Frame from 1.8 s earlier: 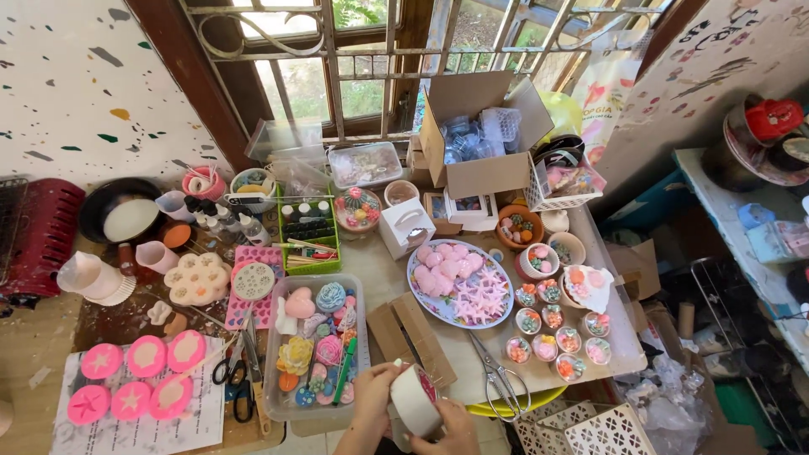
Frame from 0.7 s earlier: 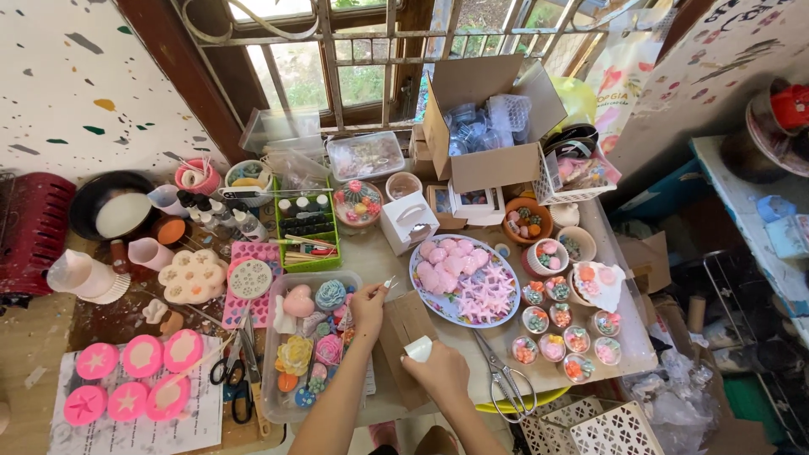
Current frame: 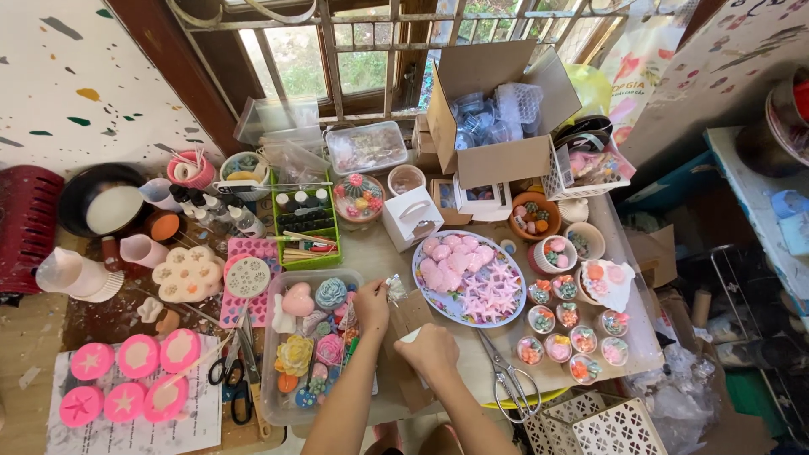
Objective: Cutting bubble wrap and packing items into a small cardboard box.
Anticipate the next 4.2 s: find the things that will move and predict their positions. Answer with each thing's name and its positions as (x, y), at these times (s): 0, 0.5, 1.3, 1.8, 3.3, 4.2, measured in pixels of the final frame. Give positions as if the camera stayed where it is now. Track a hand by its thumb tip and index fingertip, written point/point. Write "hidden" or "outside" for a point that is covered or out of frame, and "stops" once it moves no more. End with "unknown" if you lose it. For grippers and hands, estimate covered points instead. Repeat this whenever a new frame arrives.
roll of clear packing tape: (411, 339) (412, 335) (410, 333) (428, 365) (435, 419) (424, 415)
small brown cardboard box: (410, 325) (409, 320) (400, 355) (405, 353) (424, 353) (413, 337)
left hand: (385, 282)/(384, 279) (385, 286)/(382, 284) (392, 316)/(428, 305) (390, 326)/(437, 313) (399, 324)/(419, 301) (397, 335)/(382, 307)
right hand: (399, 345)/(422, 342) (401, 341)/(419, 339) (394, 341)/(415, 342) (425, 371)/(428, 369) (440, 396)/(443, 405) (436, 371)/(440, 348)

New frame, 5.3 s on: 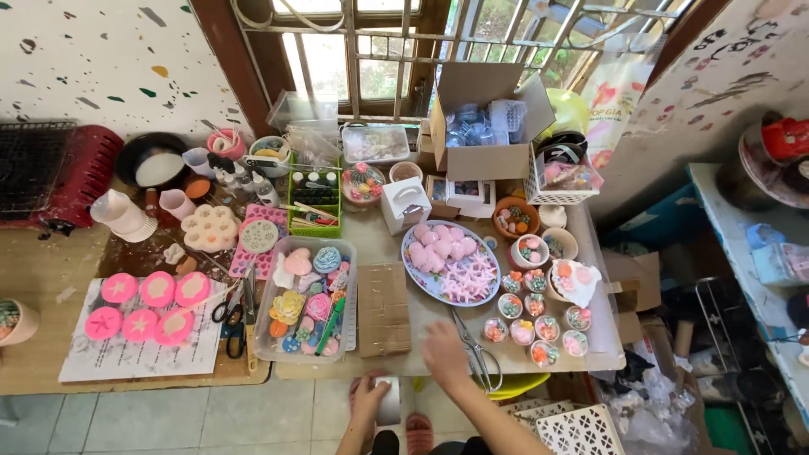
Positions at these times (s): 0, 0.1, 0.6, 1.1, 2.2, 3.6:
roll of clear packing tape: (386, 399) (387, 392) (381, 387) (376, 395) (376, 398) (347, 377)
large silver scissors: (473, 349) (467, 338) (465, 378) (443, 376) (462, 353) (454, 342)
left hand: (386, 378)/(385, 367) (388, 377)/(386, 365) (380, 374)/(365, 354) (377, 380)/(375, 350) (380, 381)/(377, 350) (354, 398)/(314, 345)
right hand: (425, 346)/(427, 328) (462, 370)/(467, 349) (474, 399)/(478, 387) (453, 397)/(458, 374) (460, 369)/(474, 368) (379, 347)/(377, 336)

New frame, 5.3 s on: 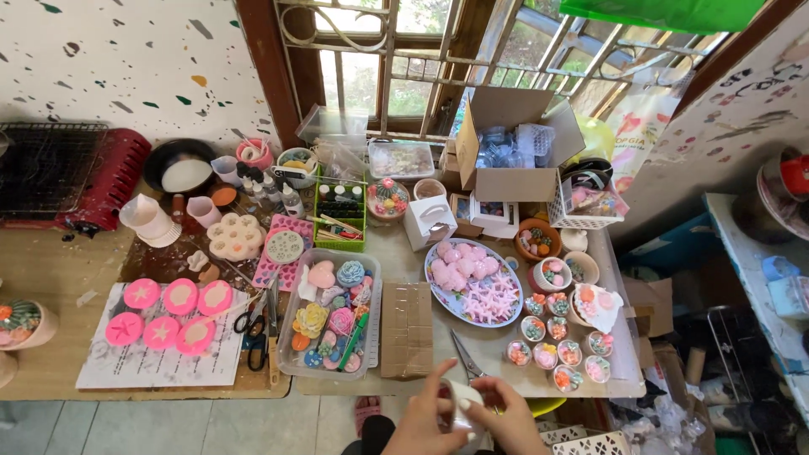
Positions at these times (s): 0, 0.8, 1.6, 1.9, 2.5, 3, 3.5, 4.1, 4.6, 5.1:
small brown cardboard box: (406, 329) (411, 326) (400, 259) (434, 261) (462, 260) (499, 256) (443, 256) (465, 272) (415, 262) (404, 259)
left hand: (460, 437)/(451, 363) (433, 339)/(395, 295) (378, 236)/(378, 217) (415, 231)/(415, 215) (444, 235)/(442, 222) (445, 249)/(405, 227) (395, 253)/(411, 229) (479, 324)/(457, 237) (422, 307)/(417, 218) (347, 244)/(380, 224)
right hand: (470, 407)/(472, 386) (469, 414)/(473, 397) (397, 325)/(442, 264) (457, 300)/(476, 264) (462, 305)/(503, 268) (520, 309)/(595, 266) (527, 306)/(526, 280) (476, 366)/(526, 277) (498, 354)/(548, 283) (503, 364)/(546, 290)

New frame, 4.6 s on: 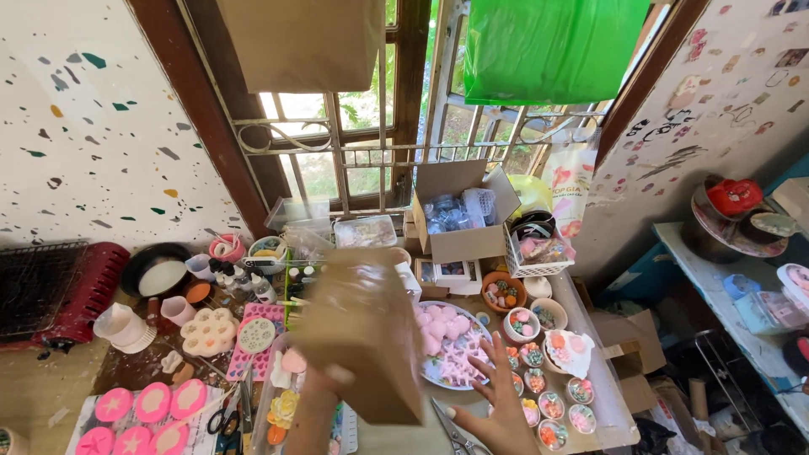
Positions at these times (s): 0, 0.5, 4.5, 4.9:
large silver scissors: (455, 435) (455, 435) outside outside
left hand: (353, 379)/(349, 293) (297, 324)/(332, 299) unknown
right hand: (455, 414)/(496, 334) (455, 425)/(493, 342) outside outside

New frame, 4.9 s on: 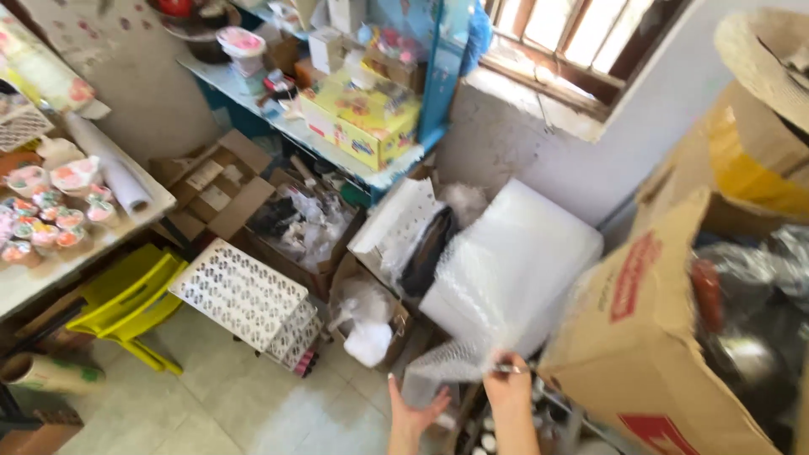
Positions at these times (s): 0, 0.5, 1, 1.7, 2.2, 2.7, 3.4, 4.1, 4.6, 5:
large silver scissors: (506, 368) (466, 413) (466, 408) (443, 451) outside outside outside outside outside outside
bubble wrap: (478, 316) (410, 347) (420, 368) outside outside outside (385, 406) outside outside outside
left hand: (404, 373)/(410, 372) (310, 401)/(291, 390) unknown
right hand: (507, 348)/(509, 349) (462, 414)/(455, 420) outside/(414, 431) outside outside outside outside outside outside outside

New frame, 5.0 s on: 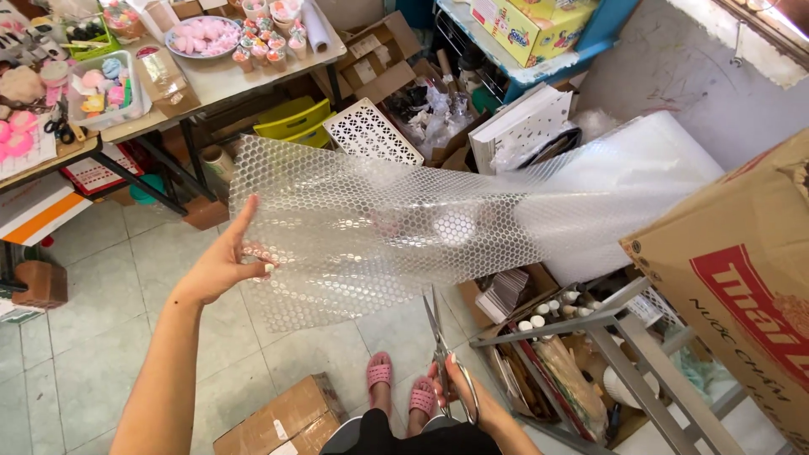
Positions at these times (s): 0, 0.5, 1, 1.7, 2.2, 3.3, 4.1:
large silver scissors: (444, 354) (444, 335) (445, 336) (449, 339) (460, 363) (458, 346) (459, 344)
bubble wrap: (436, 227) (435, 230) (438, 232) (436, 237) (431, 248) (430, 263) (431, 272)
left hand: (265, 273)/(256, 196) (263, 271)/(254, 195) (261, 270)/(253, 197) (261, 270)/(252, 197) (256, 295)/(243, 216) (251, 317)/(240, 231) (255, 330)/(242, 245)
right hand: (452, 355)/(430, 377) (450, 335)/(434, 360) (453, 334)/(433, 358) (453, 340)/(443, 366) (466, 365)/(457, 392) (476, 351)/(440, 372) (470, 344)/(443, 371)

